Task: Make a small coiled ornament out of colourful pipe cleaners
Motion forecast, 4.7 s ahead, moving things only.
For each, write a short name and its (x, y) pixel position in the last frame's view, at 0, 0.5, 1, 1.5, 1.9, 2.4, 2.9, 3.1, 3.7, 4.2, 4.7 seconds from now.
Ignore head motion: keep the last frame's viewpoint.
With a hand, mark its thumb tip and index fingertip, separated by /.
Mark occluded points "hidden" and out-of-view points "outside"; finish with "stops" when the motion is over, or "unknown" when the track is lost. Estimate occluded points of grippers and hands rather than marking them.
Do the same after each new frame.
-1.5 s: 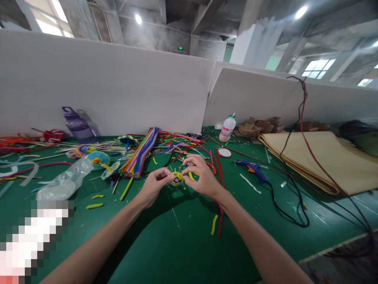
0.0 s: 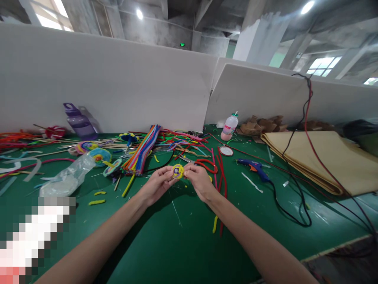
right hand: (185, 174)/(184, 176) (184, 172)/(184, 176) (185, 172)/(182, 173) (185, 170)/(185, 171) (185, 171)/(184, 172) (184, 172)/(182, 174) (182, 175)/(178, 169) (183, 175)/(178, 170) (182, 177)/(179, 173) stops

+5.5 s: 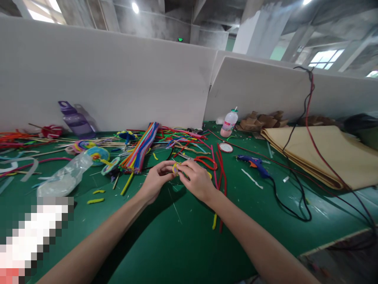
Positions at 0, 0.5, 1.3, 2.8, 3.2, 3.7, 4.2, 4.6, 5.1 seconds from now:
yellow coiled pipe cleaner ornament on a stick: (175, 169) (176, 169) (177, 171) (178, 177) (177, 177) (178, 179) stops
left hand: (177, 175)/(177, 163) (178, 175)/(178, 164) (176, 172)/(177, 163) (180, 176)/(180, 161) (179, 178)/(180, 162) (179, 181)/(182, 164) (179, 180)/(182, 165) (179, 183)/(184, 169) (178, 182)/(181, 165)
right hand: (181, 172)/(175, 168) (181, 174)/(177, 168) (180, 174)/(178, 170) (182, 178)/(180, 180) (182, 179)/(181, 179) (182, 180)/(181, 181) (182, 179)/(181, 180) (183, 181)/(181, 183) (184, 184)/(180, 183)

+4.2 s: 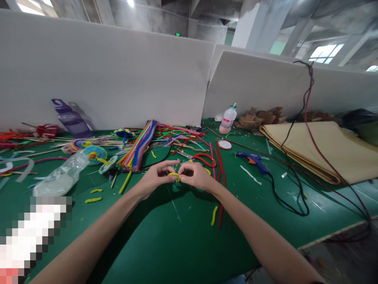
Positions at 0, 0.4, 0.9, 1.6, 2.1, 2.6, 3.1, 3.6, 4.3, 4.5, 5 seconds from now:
yellow coiled pipe cleaner ornament on a stick: (175, 176) (175, 179) (175, 178) (174, 179) (175, 179) (176, 181) (177, 180) (175, 174) (178, 167) (176, 165) (177, 170)
left hand: (177, 178)/(180, 163) (177, 181)/(182, 167) (176, 180)/(180, 163) (175, 178)/(179, 162) (175, 179)/(179, 162) (176, 182)/(180, 164) (178, 182)/(181, 164) (176, 173)/(177, 160) (176, 171)/(176, 163) (174, 168)/(173, 161) (174, 170)/(173, 157)
right hand: (180, 177)/(179, 178) (181, 179)/(180, 181) (182, 182)/(179, 181) (180, 181)/(179, 179) (180, 180)/(179, 178) (181, 182)/(180, 181) (180, 183)/(182, 183) (180, 175)/(180, 176) (184, 167)/(183, 168) (182, 168)/(180, 169) (189, 159)/(188, 160)

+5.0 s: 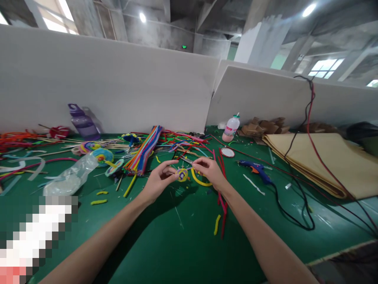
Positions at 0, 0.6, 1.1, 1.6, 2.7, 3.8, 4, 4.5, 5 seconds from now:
yellow coiled pipe cleaner ornament on a stick: (182, 175) (183, 183) (182, 186) (183, 187) (182, 176) (183, 177) (183, 179) (182, 173) (182, 173)
left hand: (179, 175)/(179, 163) (182, 180)/(182, 164) (182, 182)/(183, 164) (183, 184)/(184, 166) (179, 178)/(179, 179) (179, 177)/(181, 177) (179, 180)/(180, 179) (179, 176)/(179, 172) (179, 175)/(180, 175)
right hand: (194, 165)/(193, 166) (188, 179)/(188, 181) (187, 181)/(186, 183) (187, 184)/(187, 186) (188, 175)/(187, 177) (188, 176)/(185, 175) (188, 178)/(185, 177) (188, 174)/(187, 173) (187, 173)/(186, 173)

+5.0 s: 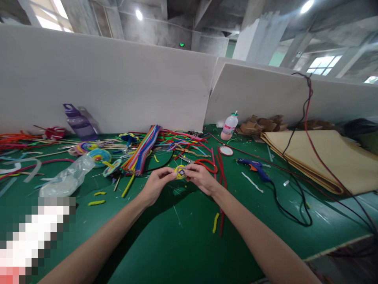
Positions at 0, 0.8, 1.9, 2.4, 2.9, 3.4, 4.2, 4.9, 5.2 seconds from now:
yellow coiled pipe cleaner ornament on a stick: (180, 172) (180, 171) (156, 155) (156, 154) (150, 162) (134, 195) (155, 206) stops
left hand: (177, 175)/(178, 174) (177, 177)/(178, 175) (158, 165)/(155, 163) (160, 166)/(157, 164) (162, 168)/(163, 166) (171, 187)/(172, 187) (171, 176)/(172, 178) (142, 153)/(136, 144) (144, 147)/(146, 146)

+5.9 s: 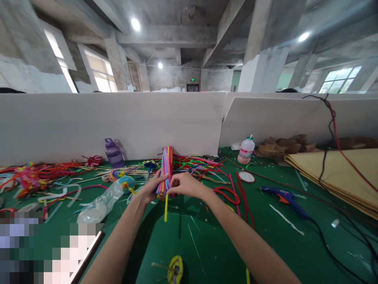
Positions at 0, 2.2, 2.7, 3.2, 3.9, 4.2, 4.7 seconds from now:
yellow coiled pipe cleaner ornament on a stick: (175, 270) (176, 273) (182, 268) (202, 188) (182, 169) (183, 170) (183, 165)
bundle of multicoloured pipe cleaners: (166, 173) (161, 180) stops
long lilac pipe cleaner: hidden hidden hidden (261, 203) (240, 211) (235, 213) (214, 205)
left hand: (170, 175)/(169, 168) (184, 267)/(194, 276) (194, 265)/(199, 264) (199, 183)/(199, 181) (178, 169)/(174, 169) (179, 171)/(177, 170) (174, 161)/(170, 149)

